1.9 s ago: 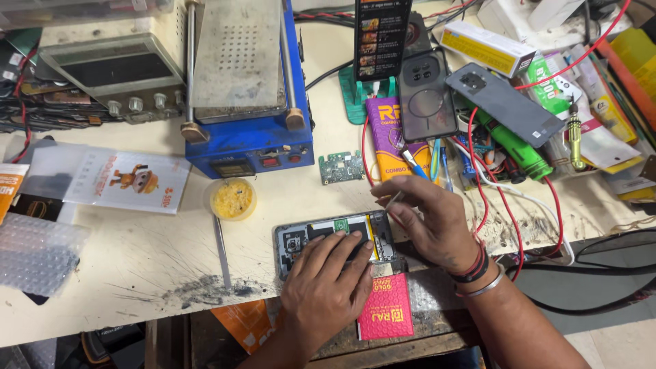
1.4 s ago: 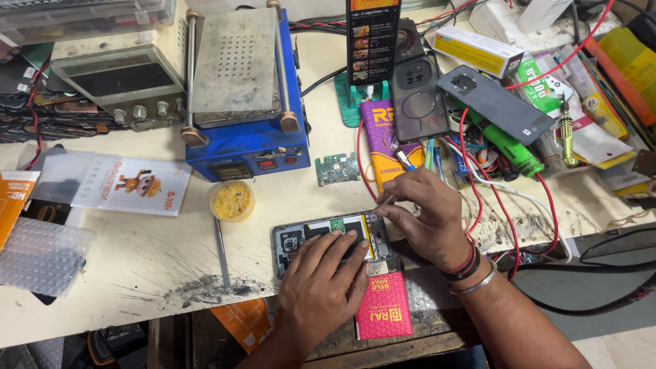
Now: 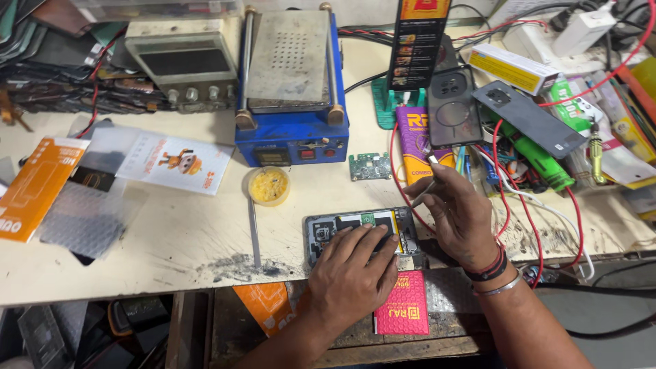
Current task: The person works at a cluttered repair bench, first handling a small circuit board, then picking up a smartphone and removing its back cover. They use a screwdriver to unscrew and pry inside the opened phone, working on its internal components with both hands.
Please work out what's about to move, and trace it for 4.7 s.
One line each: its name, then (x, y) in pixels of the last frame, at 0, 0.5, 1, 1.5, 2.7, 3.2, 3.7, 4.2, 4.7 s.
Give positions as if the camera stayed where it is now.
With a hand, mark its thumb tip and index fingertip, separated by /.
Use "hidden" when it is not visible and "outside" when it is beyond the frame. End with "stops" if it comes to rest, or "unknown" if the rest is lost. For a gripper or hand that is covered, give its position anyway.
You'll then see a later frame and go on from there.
precision screwdriver: (424, 194) (417, 199) (413, 203) (424, 189) (433, 192) (436, 197) (440, 192) (445, 186) (448, 182)
right hand: (422, 199)/(433, 168) (410, 209)/(427, 180) (399, 213)/(416, 184) (415, 196)/(430, 163) (428, 198)/(444, 171) (433, 204)/(450, 174) (433, 197)/(459, 163) (446, 185)/(477, 156) (449, 177)/(481, 151)

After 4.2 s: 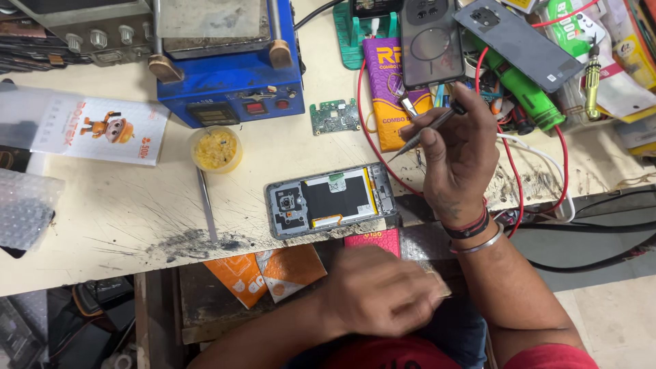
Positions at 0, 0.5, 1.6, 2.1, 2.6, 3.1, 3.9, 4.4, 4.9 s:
precision screwdriver: (422, 132) (426, 128) (413, 131) (408, 136) (394, 144) (393, 146) (382, 137) (392, 133) (399, 135)
left hand: (432, 294)/(428, 285) (360, 171)/(361, 166) (331, 153)/(326, 148) (298, 150)/(290, 150) (301, 149)/(294, 149) (301, 142)/(294, 145) (311, 143)/(306, 141) (311, 141)/(306, 139) (322, 137)/(315, 134)
right hand: (423, 132)/(458, 95) (427, 121)/(463, 89) (410, 129)/(436, 98) (397, 137)/(424, 106) (380, 151)/(394, 121) (383, 149)/(392, 123) (380, 131)/(377, 111) (390, 136)/(393, 112) (390, 131)/(397, 109)

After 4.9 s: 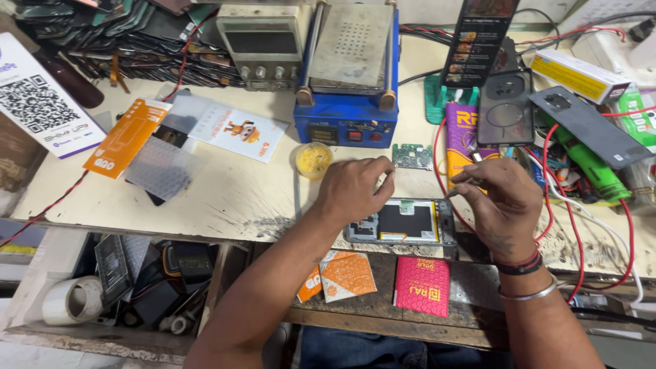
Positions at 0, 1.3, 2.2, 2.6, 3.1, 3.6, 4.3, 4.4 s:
left hand: (393, 175)/(387, 172) (427, 225)/(432, 200) (428, 213)/(428, 202) (428, 213)/(428, 201) (395, 183)/(396, 180) (379, 184)/(380, 178) (396, 241)/(408, 215) (394, 243)/(409, 217)
right hand: (456, 181)/(466, 163) (456, 192)/(471, 164) (469, 184)/(494, 156) (474, 183)/(502, 156) (473, 184)/(504, 160) (470, 184)/(501, 160) (464, 191)/(496, 165) (463, 192)/(493, 166)

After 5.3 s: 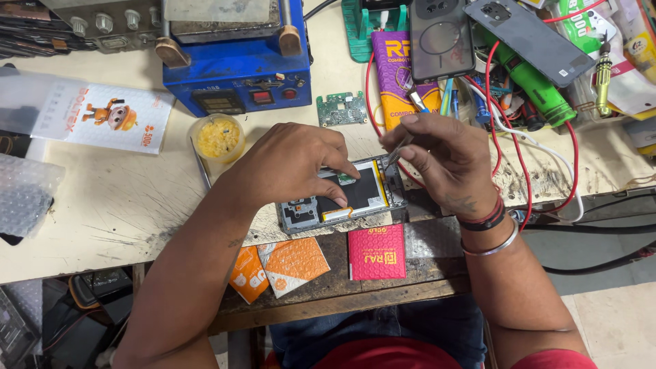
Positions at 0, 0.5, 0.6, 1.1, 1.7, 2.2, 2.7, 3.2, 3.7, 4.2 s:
left hand: (342, 208)/(355, 177) (342, 210)/(354, 176) (341, 210)/(352, 176) (342, 210)/(353, 177) (342, 208)/(355, 177) (342, 206)/(355, 175) (340, 207)/(353, 175) (342, 206)/(353, 175) (357, 191)/(366, 165) (355, 192)/(360, 165)
right hand: (400, 156)/(409, 127) (397, 153)/(407, 126) (406, 142)/(409, 116) (409, 154)/(411, 130) (405, 147)/(409, 117) (403, 158)/(401, 141) (395, 173)/(399, 160) (404, 152)/(404, 136) (405, 150)/(407, 118) (393, 160)/(400, 136)

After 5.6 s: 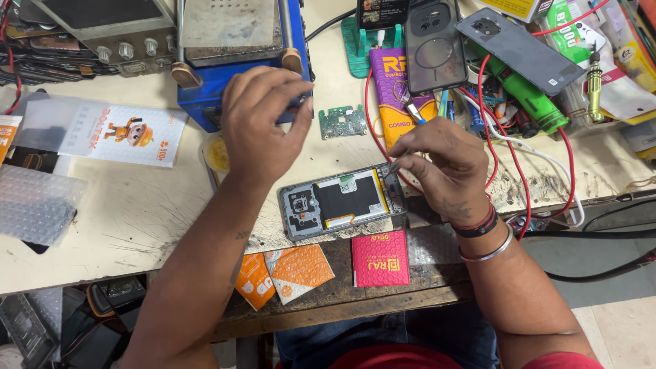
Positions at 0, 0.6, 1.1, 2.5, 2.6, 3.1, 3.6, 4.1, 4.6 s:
left hand: (307, 101)/(306, 88) (347, 217)/(357, 172) (344, 218)/(359, 176) stops
right hand: (394, 158)/(401, 136) (401, 163)/(404, 137) (396, 167)/(401, 143) (407, 156)/(406, 134) (399, 164)/(401, 144) (394, 162)/(400, 145) (402, 155)/(402, 135) (403, 161)/(402, 138) (396, 162)/(404, 139)

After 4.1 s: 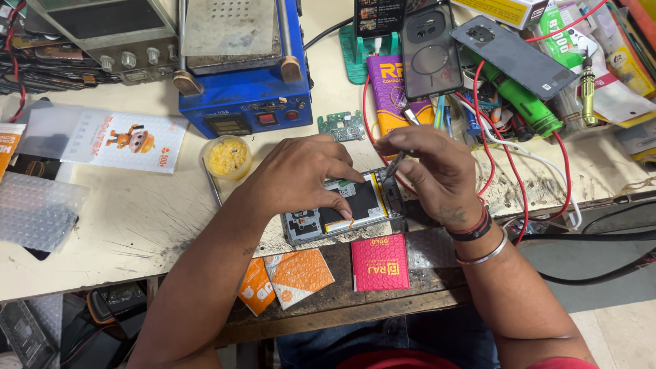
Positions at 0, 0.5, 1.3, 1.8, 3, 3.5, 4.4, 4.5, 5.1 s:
precision screwdriver: (396, 163) (398, 164) (398, 164) (398, 164) (403, 155) (410, 154) (406, 163) (406, 161) (400, 160)
right hand: (401, 165)/(400, 143) (394, 166)/(401, 144) (396, 167)/(398, 145) (397, 159)/(402, 136) (405, 150)/(412, 123) (409, 147)/(418, 118) (398, 157)/(407, 129) (397, 161)/(401, 133) (403, 161)/(399, 139)

